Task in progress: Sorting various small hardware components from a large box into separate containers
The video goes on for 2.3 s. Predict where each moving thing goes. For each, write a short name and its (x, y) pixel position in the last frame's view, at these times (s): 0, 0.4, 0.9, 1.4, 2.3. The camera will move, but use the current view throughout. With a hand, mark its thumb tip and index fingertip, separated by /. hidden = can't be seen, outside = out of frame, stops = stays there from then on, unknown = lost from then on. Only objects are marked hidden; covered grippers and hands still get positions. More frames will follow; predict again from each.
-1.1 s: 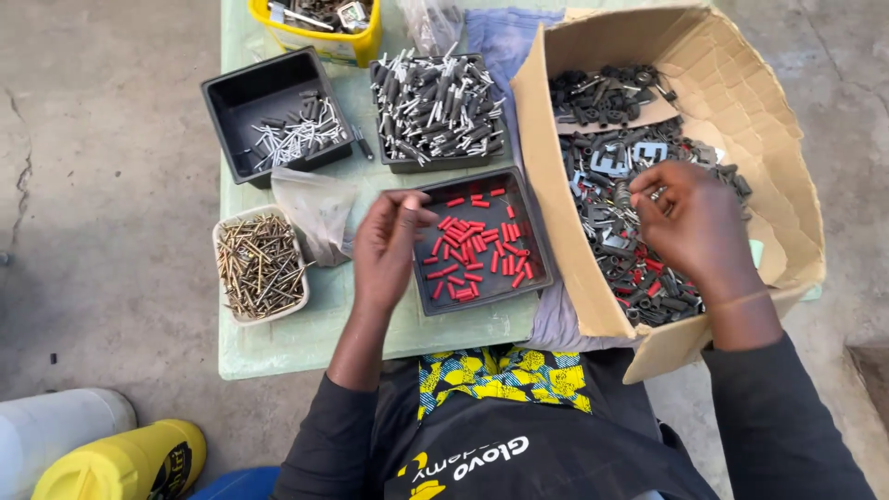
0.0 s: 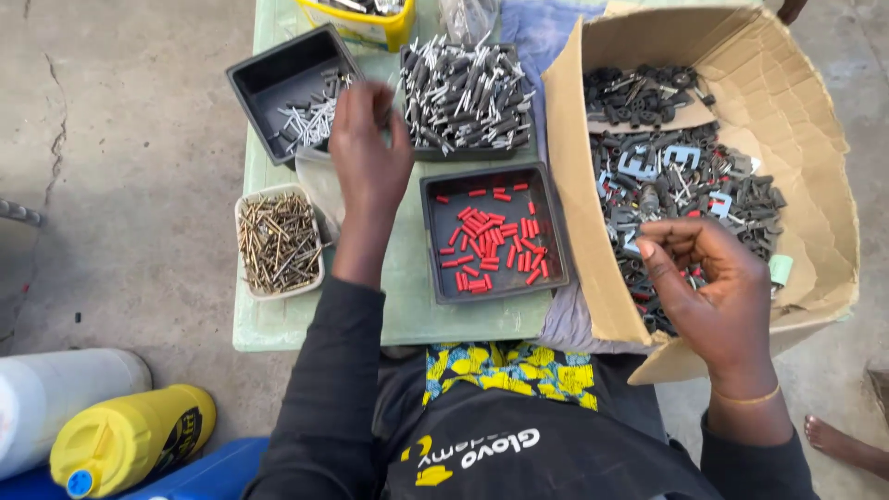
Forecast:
grey wall plug with nail: (470, 95) (483, 55) hidden hidden hidden
left hand: (391, 114)/(393, 101) (469, 76)/(479, 40) (662, 138)/(691, 127) (628, 210)/(647, 200) (655, 247)/(654, 219)
right hand: (646, 245)/(648, 232) (662, 245)/(669, 227) (694, 201)/(668, 194) (680, 270)/(668, 251) (688, 257)/(675, 252)

